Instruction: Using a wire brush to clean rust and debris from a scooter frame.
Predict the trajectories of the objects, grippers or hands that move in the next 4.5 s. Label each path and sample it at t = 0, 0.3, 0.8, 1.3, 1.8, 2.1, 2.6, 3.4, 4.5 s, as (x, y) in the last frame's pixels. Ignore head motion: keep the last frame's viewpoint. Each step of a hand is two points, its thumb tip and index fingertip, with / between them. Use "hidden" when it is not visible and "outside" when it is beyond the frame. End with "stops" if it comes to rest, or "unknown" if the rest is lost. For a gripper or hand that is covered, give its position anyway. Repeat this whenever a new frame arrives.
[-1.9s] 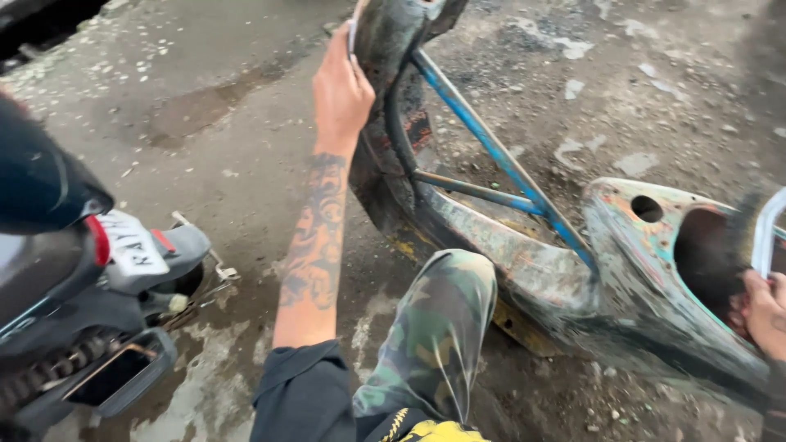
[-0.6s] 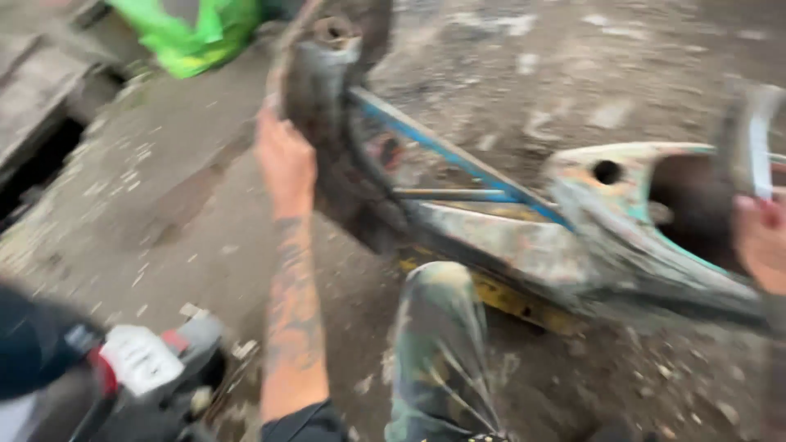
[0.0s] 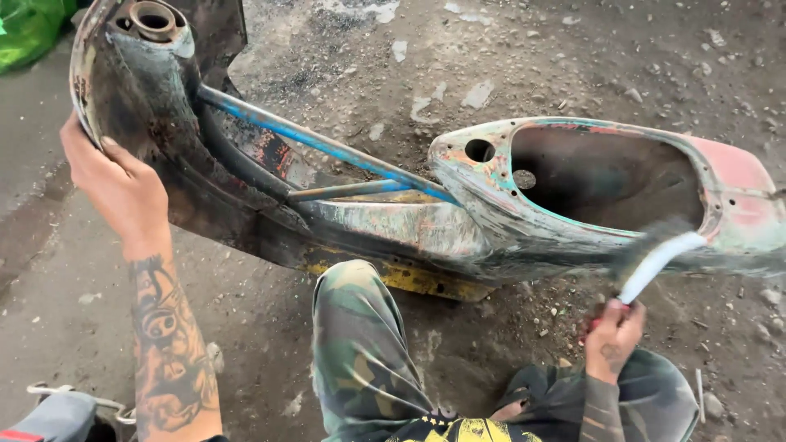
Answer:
wire brush with red handle: (648, 264) (677, 252) (607, 267) (627, 259) (662, 274) (661, 276) (649, 272) (531, 305) (497, 305)
left hand: (99, 144)/(86, 111) (96, 139)/(86, 112) (100, 139)/(85, 107) (104, 140)/(87, 112) (101, 141)/(87, 113) (102, 141)/(82, 114) (104, 136)/(87, 109) (106, 141)/(90, 115) (103, 193)/(109, 189)
right hand: (611, 299)/(610, 297) (633, 288)/(632, 291) (601, 302)/(608, 309) (599, 294)/(601, 302) (618, 299)/(619, 304) (614, 298)/(621, 310) (619, 296)/(625, 307) (513, 329)/(520, 339) (494, 327)/(488, 350)

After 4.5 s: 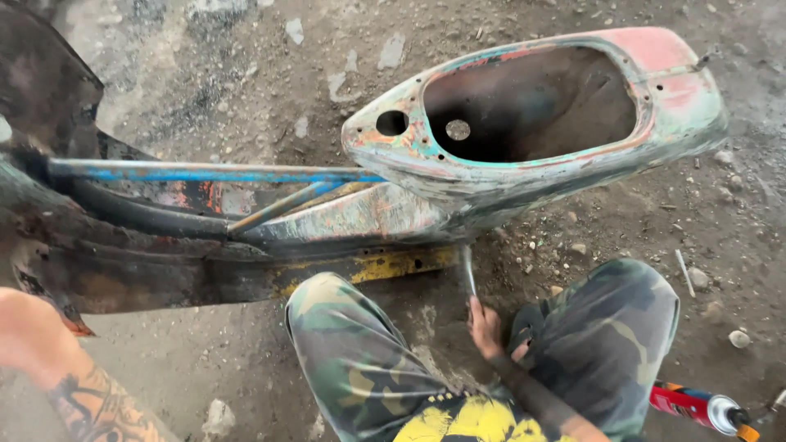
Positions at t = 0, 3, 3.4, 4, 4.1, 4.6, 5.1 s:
wire brush with red handle: (468, 270) (547, 259) (576, 205) (470, 180) (440, 163) (359, 61) (369, 58)
right hand: (472, 293)/(474, 316) (542, 278)/(520, 303) (579, 226)/(557, 245) (509, 231)/(510, 216) (484, 201)/(491, 201) (396, 84)/(405, 84) (403, 95)/(387, 60)

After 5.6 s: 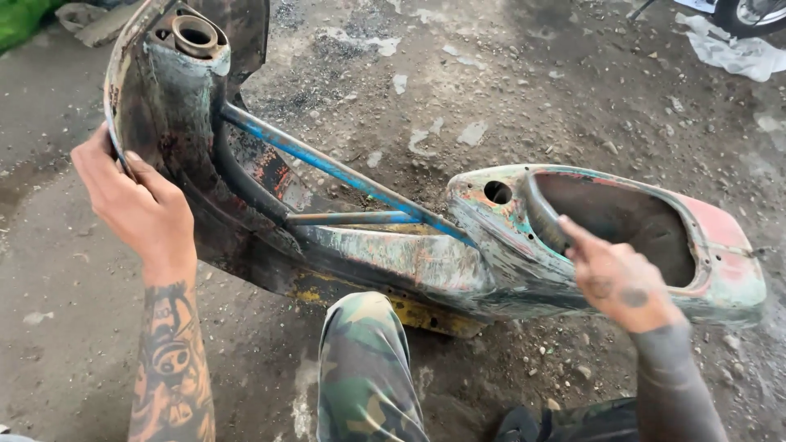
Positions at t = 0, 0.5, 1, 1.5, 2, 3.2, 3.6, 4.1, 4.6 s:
wire brush with red handle: (544, 212) (530, 200) (520, 165) (515, 164) (505, 151) (523, 182) (498, 140) (514, 141) (515, 155)
right hand: (574, 251)/(563, 218) (551, 243)/(541, 205) (541, 205)/(529, 173) (540, 202)/(524, 170) (524, 193)/(518, 157) (553, 222)/(538, 186) (519, 186)/(515, 149) (529, 189)/(529, 150) (534, 203)/(528, 165)

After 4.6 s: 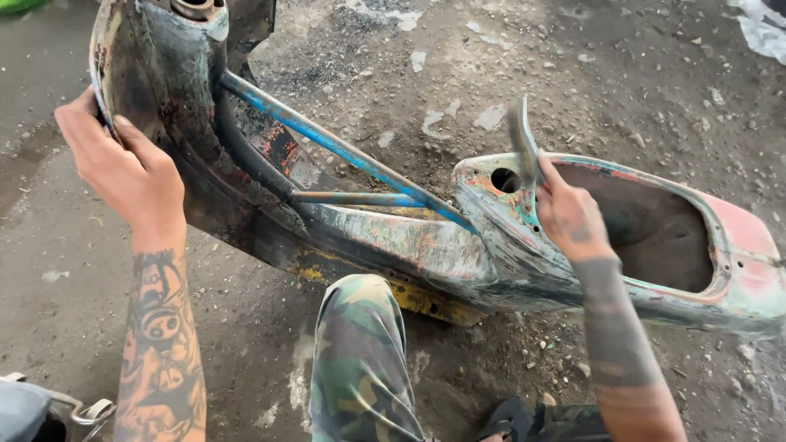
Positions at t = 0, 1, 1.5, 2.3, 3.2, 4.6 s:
wire brush with red handle: (526, 139) (527, 202) (526, 194) (529, 220) (463, 130) (532, 160)
right hand: (542, 192)/(539, 150) (558, 251)/(545, 208) (562, 239)/(545, 198) (572, 267)/(552, 223) (502, 168)/(486, 137) (576, 207)/(562, 167)

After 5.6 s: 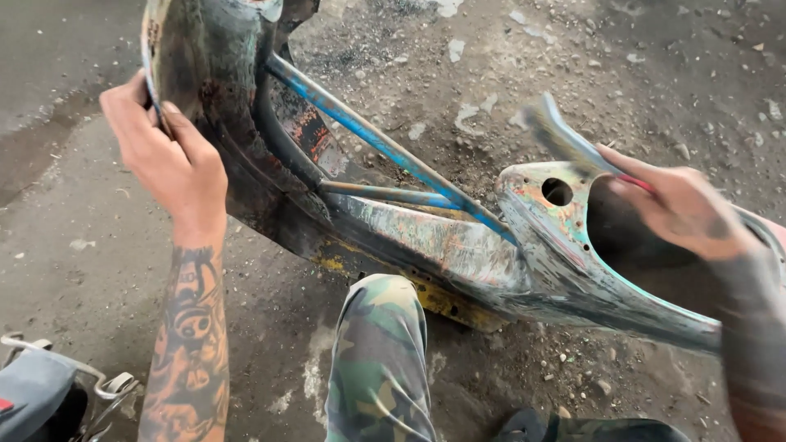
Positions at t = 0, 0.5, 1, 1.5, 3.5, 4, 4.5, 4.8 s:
wire brush with red handle: (569, 139) (459, 121) (590, 212) (497, 147) outside outside outside outside
left hand: (161, 108)/(154, 79) (155, 103)/(149, 79) (152, 106)/(146, 76) (144, 111)/(146, 76) unknown
right hand: (619, 190)/(600, 151) (517, 150)/(494, 126) (653, 253)/(632, 215) (550, 198)/(534, 161) outside outside outside outside

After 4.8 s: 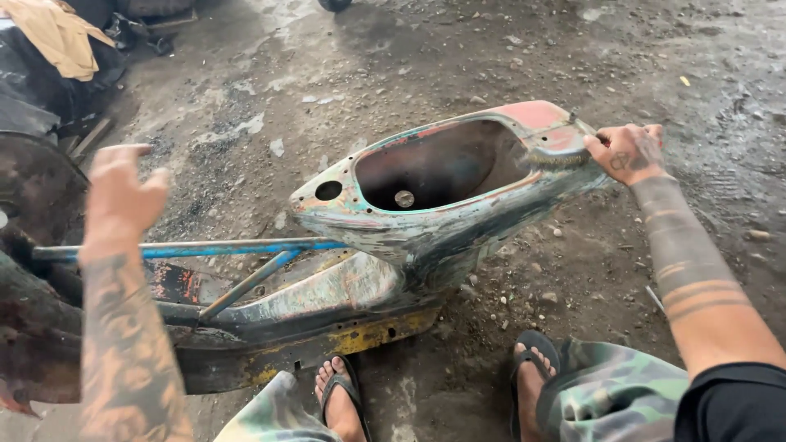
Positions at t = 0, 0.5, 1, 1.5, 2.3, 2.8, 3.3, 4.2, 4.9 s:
wire brush with red handle: (564, 156) (567, 145) (573, 139) (539, 156) (552, 149) (557, 152) (568, 159) (562, 158) (551, 169)
left hand: (157, 174)/(151, 152) (314, 170)/(305, 166) (337, 175)/(323, 164) (336, 174)/(322, 165) (334, 170)/(315, 175) (328, 165)/(309, 182) stops
right hand: (588, 135)/(599, 157) (599, 129)/(602, 153) (603, 121)/(608, 152) (566, 124)/(574, 153) (584, 128)/(591, 157) (587, 127)/(599, 157) (590, 133)/(607, 164) (582, 124)/(594, 153) (561, 130)/(584, 157)

